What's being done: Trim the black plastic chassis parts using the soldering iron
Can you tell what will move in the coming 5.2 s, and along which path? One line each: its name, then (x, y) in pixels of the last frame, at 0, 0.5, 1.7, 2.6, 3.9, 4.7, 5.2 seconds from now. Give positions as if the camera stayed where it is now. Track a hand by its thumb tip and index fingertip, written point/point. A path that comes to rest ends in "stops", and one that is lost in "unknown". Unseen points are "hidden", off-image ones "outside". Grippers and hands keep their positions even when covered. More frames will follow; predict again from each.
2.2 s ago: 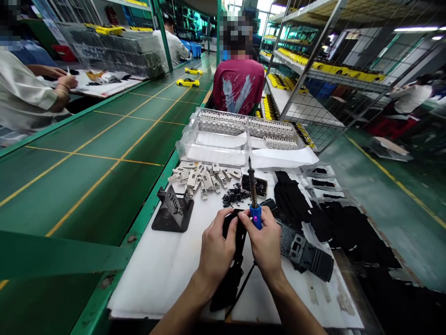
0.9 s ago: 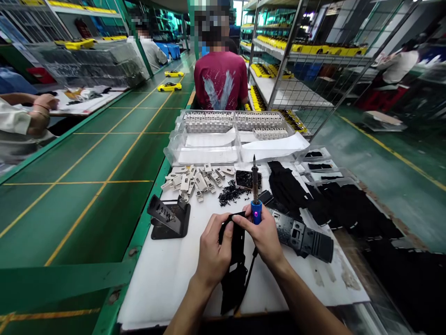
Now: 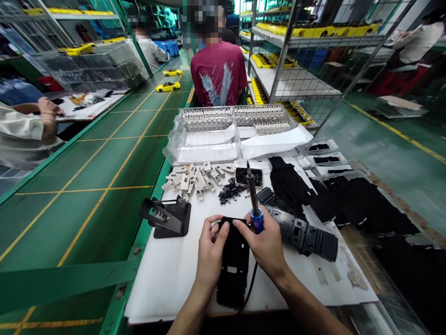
black plastic chassis: (233, 261) (229, 263) (193, 282) (191, 291) (188, 292) (186, 296) (185, 295)
left hand: (228, 224)/(225, 219) (224, 223)/(227, 230) (206, 259)/(206, 269) (205, 269)/(198, 277) (202, 271)/(199, 278) (201, 278)/(197, 282) (201, 272)/(196, 281)
right hand: (238, 220)/(248, 224) (247, 217)/(251, 224) (269, 221)/(272, 227) (254, 221)/(263, 226) (253, 221)/(263, 226) stops

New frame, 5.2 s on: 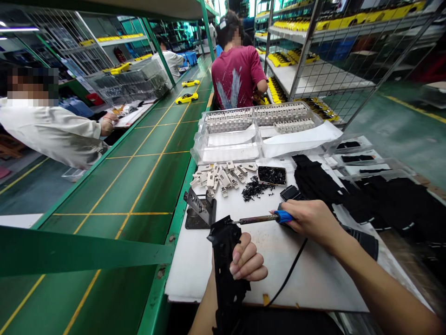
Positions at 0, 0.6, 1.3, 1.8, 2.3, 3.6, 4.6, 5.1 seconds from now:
blue-handled soldering iron: (279, 216) (279, 217) (279, 213) (228, 177) (268, 179) (276, 199) (282, 211) (308, 218)
black plastic chassis: (226, 270) (226, 270) (226, 268) (231, 265) (240, 248) (265, 236) (274, 244) (300, 256)
small white plastic insert: hidden hidden hidden hidden (248, 190) (261, 205) (268, 207) (292, 214)
left hand: (240, 251)/(233, 261) (239, 252)/(232, 261) (229, 236)/(230, 254) (228, 244)/(228, 232) (232, 222)/(232, 212) (251, 207)/(262, 204) (255, 210)/(281, 214) (283, 216)/(297, 217)
right hand: (279, 213)/(290, 219) (279, 214)/(289, 219) (281, 210)/(290, 218) (225, 185)/(228, 183) (248, 191)/(251, 189) (265, 207)/(266, 211) (271, 216)/(278, 225) (298, 222)/(303, 234)

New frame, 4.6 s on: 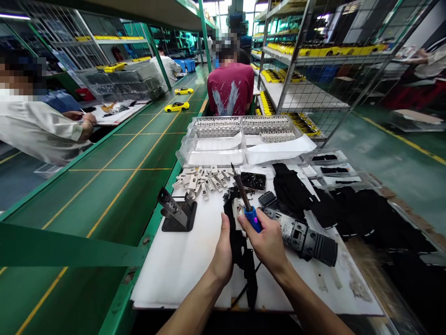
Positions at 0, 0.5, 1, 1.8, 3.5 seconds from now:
blue-handled soldering iron: (251, 214) (272, 222) (289, 221) (271, 219) (302, 219)
black plastic chassis: (240, 246) (262, 257) (256, 251) (246, 242) (216, 243)
small white plastic insert: (239, 210) (259, 217) (275, 224) hidden hidden
left hand: (226, 212)/(252, 218) (248, 219)/(266, 221) unknown
right hand: (240, 219)/(247, 228) (262, 225)/(268, 237) (281, 225)/(276, 231) (248, 228)/(258, 222) (310, 220)/(324, 221)

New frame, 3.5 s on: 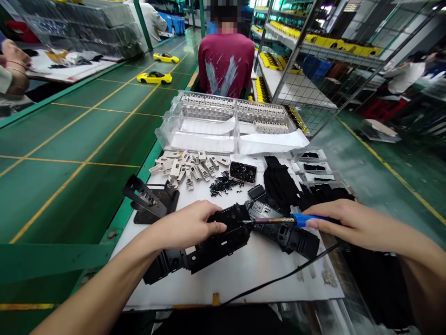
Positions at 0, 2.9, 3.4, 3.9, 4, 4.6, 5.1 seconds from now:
blue-handled soldering iron: (298, 221) (299, 233) (284, 236) (271, 238) stops
black plastic chassis: (202, 248) (192, 255) (187, 254) (191, 251) stops
left hand: (229, 229)/(226, 233) (220, 231)/(207, 239) stops
right hand: (308, 223)/(320, 224) (308, 235)/(321, 248) unknown

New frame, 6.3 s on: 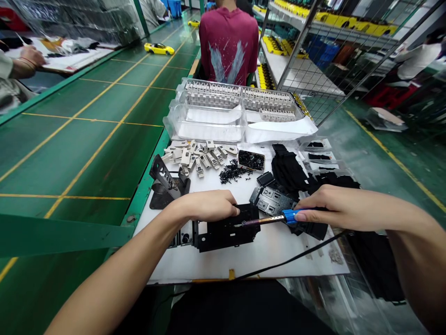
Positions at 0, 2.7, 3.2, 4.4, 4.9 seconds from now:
blue-handled soldering iron: (287, 217) (281, 202) (246, 178) (257, 177) (266, 179)
black plastic chassis: (210, 232) hidden (208, 241) (232, 226) (236, 220)
right hand: (298, 221)/(311, 229) (275, 219)/(261, 217) (240, 186)/(241, 184) (247, 183)/(244, 186) (255, 182)/(251, 181)

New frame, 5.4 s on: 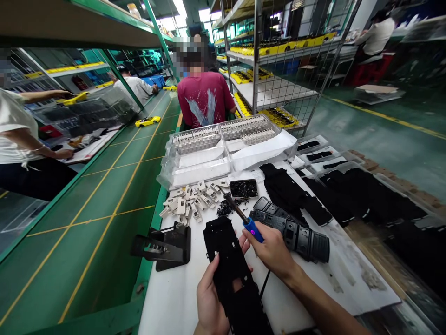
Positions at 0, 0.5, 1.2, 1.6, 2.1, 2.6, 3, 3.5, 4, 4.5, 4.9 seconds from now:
blue-handled soldering iron: (250, 225) (251, 220) (267, 236) (256, 234) (261, 231) (265, 221) (266, 225) (261, 247) stops
black plastic chassis: (233, 277) (241, 284) (250, 296) (249, 292) (246, 289) (243, 295) (239, 291) (194, 305) (192, 305) (191, 309) (191, 309)
left hand: (222, 253)/(237, 237) (237, 254)/(234, 232) (249, 265)/(248, 242) (245, 269)/(244, 257) (241, 241)/(249, 237) (238, 244)/(248, 249) (233, 241)/(238, 253) (207, 269)/(215, 286) (205, 268)/(218, 287) (201, 282)/(216, 297) (205, 289)/(215, 302)
right hand: (246, 231)/(248, 241) (240, 231)/(242, 235) (249, 237)/(247, 239) (246, 237)/(247, 240) (253, 233)/(254, 235) (251, 231)/(258, 241) (254, 234)/(253, 238) (260, 248)/(272, 259) stops

